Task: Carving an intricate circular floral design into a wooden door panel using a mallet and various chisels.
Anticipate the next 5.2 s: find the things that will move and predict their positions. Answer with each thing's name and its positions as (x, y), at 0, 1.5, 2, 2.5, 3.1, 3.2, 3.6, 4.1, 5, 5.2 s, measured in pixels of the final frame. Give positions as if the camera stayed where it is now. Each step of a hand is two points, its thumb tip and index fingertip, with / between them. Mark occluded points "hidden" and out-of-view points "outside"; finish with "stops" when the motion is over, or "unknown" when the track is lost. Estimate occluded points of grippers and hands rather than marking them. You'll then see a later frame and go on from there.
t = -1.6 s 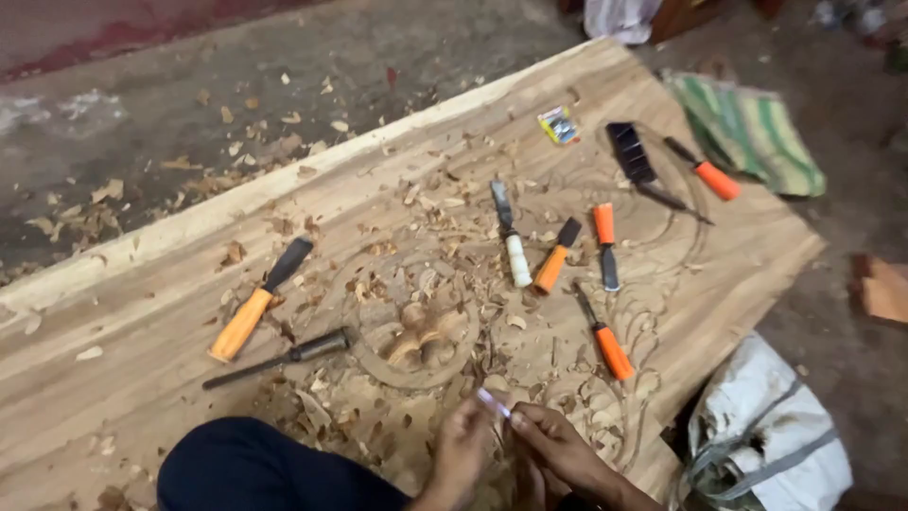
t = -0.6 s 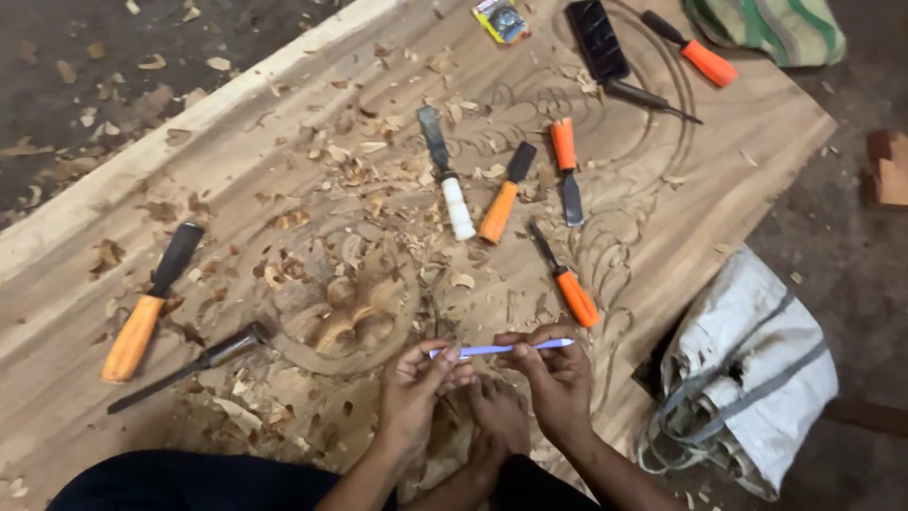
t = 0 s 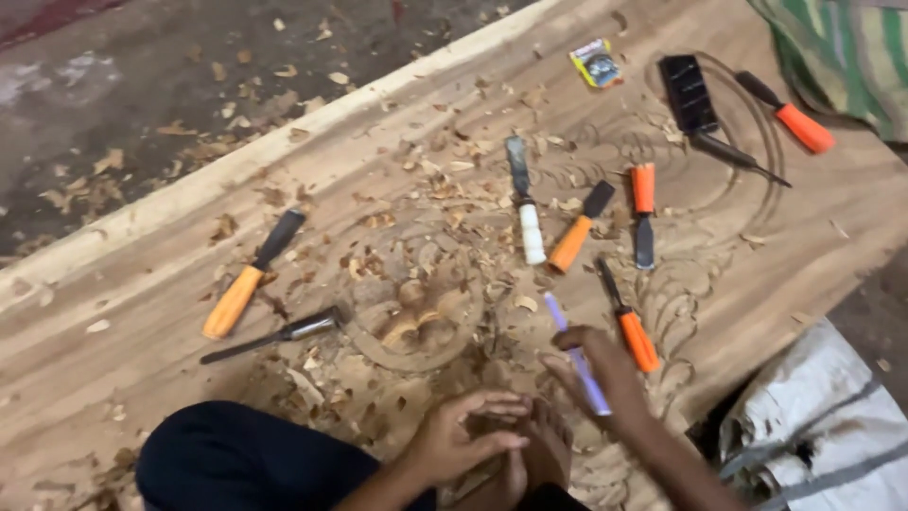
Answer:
purple ballpoint pen: (577, 355) (436, 328) (461, 321) (456, 341) (457, 343) (460, 342) (459, 341) (455, 321) (458, 318) (464, 315)
right hand: (557, 365)/(562, 349) (414, 316)/(410, 299) (432, 323)/(430, 318) (427, 344)/(429, 340) (428, 347)/(430, 343) (430, 345)/(432, 340) (430, 342)/(431, 338) (425, 321)/(423, 320) (434, 327)/(432, 326) (432, 325)/(434, 326)

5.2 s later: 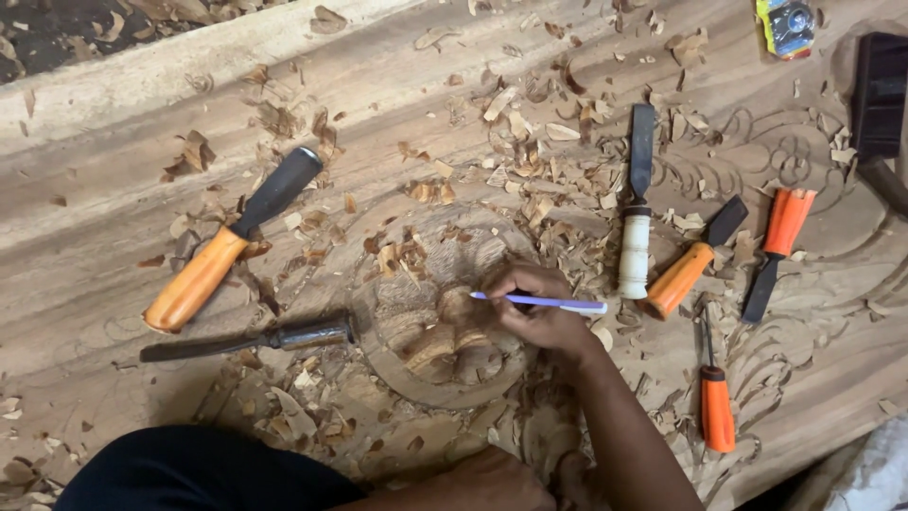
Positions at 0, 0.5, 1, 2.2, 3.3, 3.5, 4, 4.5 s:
purple ballpoint pen: (539, 301) (535, 310) (529, 308) (537, 304) (531, 305) (538, 308) (537, 321) (539, 317)
right hand: (494, 303)/(495, 303) (489, 312)/(494, 312) (490, 308)/(490, 306) (491, 307)/(494, 308) (489, 308)/(490, 306) (492, 306)/(496, 310) (489, 319)/(496, 316) (488, 325)/(487, 321)

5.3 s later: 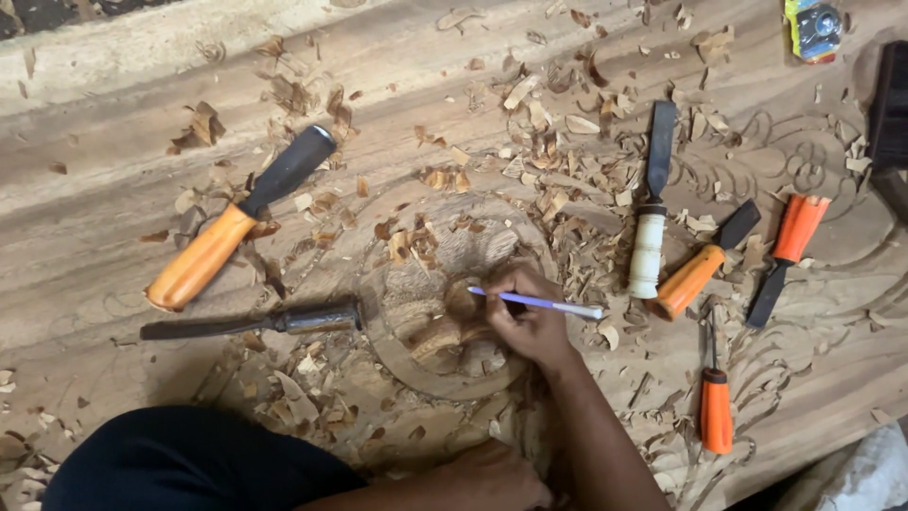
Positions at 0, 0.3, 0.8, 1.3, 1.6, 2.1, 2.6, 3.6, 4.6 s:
purple ballpoint pen: (536, 301) (530, 306) (523, 311) (523, 311) (523, 309) (533, 302) (524, 309) (547, 307) (575, 284)
right hand: (492, 299)/(496, 296) (491, 304)/(493, 303) (482, 321)/(488, 316) (482, 323)/(486, 319) (482, 315)/(484, 309) (489, 299)/(492, 294) (485, 316)/(488, 313) (510, 305)/(508, 303) (543, 313)/(541, 295)

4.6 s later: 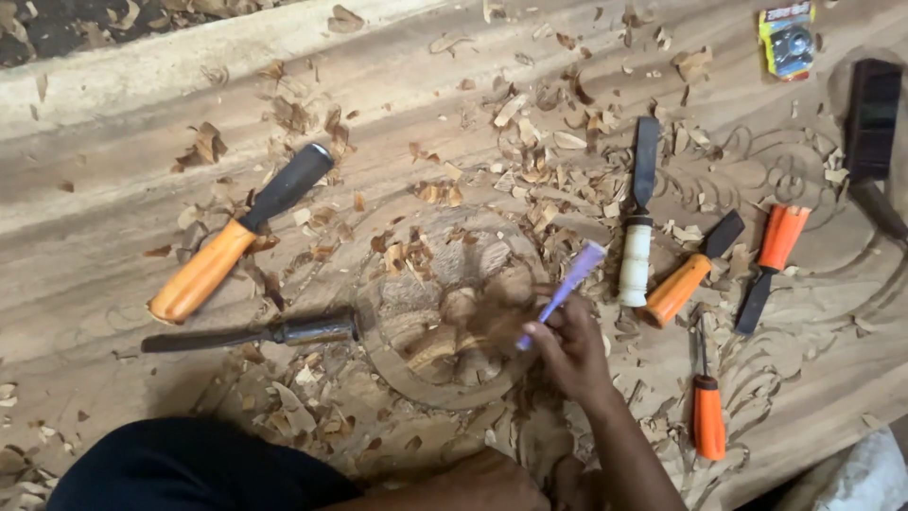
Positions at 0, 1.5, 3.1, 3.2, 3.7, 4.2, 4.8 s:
purple ballpoint pen: (562, 294) (584, 386) stops
narrow dark-handled chisel: (253, 335) (253, 335) (253, 335) (253, 335) (231, 302) (360, 215) (429, 207)
red and black hammer with wooden handle: hidden hidden outside outside (662, 314) (679, 305) (652, 314)
left hand: outside (304, 288)/(301, 244) outside (29, 502)/outside (401, 320)/(399, 270) (403, 155)/(388, 126) (461, 133)/(455, 126)
right hand: (533, 323)/(530, 306) (762, 455)/(752, 435) (652, 456)/(638, 430) (660, 495)/(638, 461) (644, 372)/(648, 332) (658, 328)/(658, 312) (639, 346)/(635, 330)

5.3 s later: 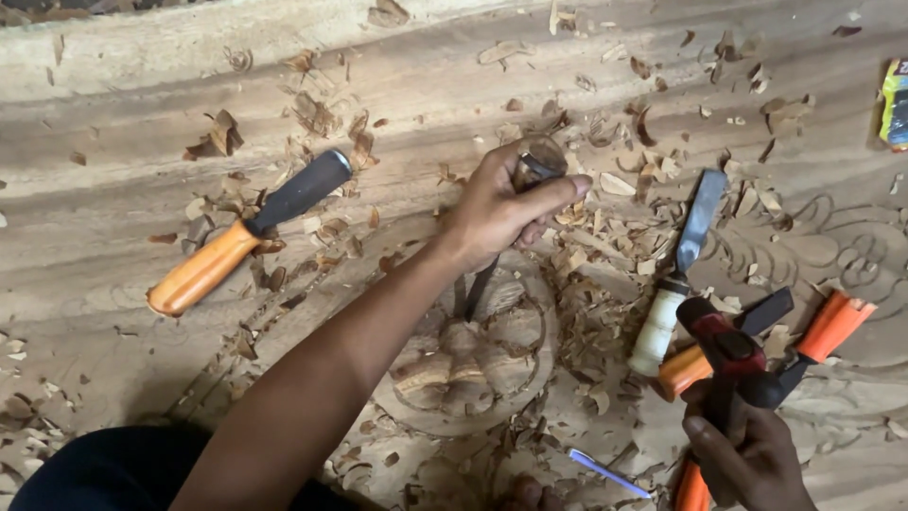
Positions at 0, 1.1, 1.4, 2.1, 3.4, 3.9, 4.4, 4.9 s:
narrow dark-handled chisel: (504, 237) (502, 245) (497, 251) (491, 270) (474, 256) (426, 253) hidden hidden
red and black hammer with wooden handle: (724, 400) (602, 179) (590, 173) (563, 176) (555, 194) (500, 233) (561, 240) (597, 251)
left hand: (577, 187)/(571, 159) (551, 202)/(547, 189) (539, 197)/(537, 197) (522, 202)/(519, 194) (462, 212)/(454, 204) (450, 225)/(428, 208) (453, 240)/(462, 241) (497, 238)/(478, 214)
right hand: (696, 426)/(691, 401) (599, 199)/(606, 192) (599, 201)/(596, 189) (610, 200)/(573, 179) (556, 207)/(514, 184) (550, 233)/(519, 204) (548, 255)/(545, 223) (634, 271)/(590, 247)

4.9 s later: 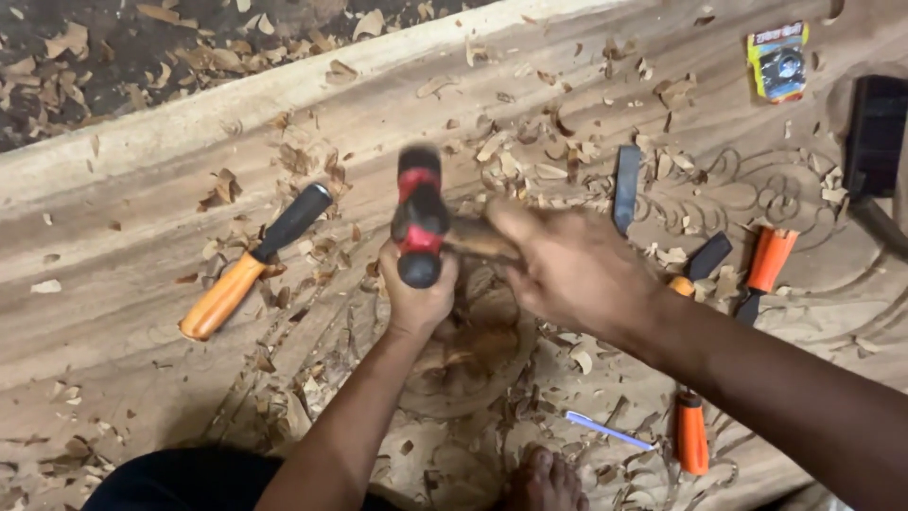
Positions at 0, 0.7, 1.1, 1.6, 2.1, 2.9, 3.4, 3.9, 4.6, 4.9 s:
narrow dark-handled chisel: hidden hidden hidden hidden hidden hidden (456, 260) (468, 257) stops
red and black hammer with wooden handle: (504, 244) (553, 263) (602, 293) (600, 329) (613, 357) (655, 362) (661, 362) (649, 359) (669, 286) (574, 189)
left hand: (448, 258)/(429, 240) (514, 267)/(518, 251) (547, 288)/(548, 274) (569, 325)/(582, 288) (582, 359)/(599, 329) (575, 330)/(586, 309) (491, 213)/(485, 216) (517, 217)/(497, 199) (523, 220)/(522, 213) (514, 216)/(511, 204)
right hand: (536, 255)/(498, 242) (580, 274)/(571, 256) (609, 309)/(614, 292) (606, 340)/(617, 320) (612, 370)/(622, 355) (631, 377)/(641, 360) (629, 371)/(640, 354) (619, 372)/(626, 360) (631, 300)/(638, 288) (567, 209)/(574, 199)

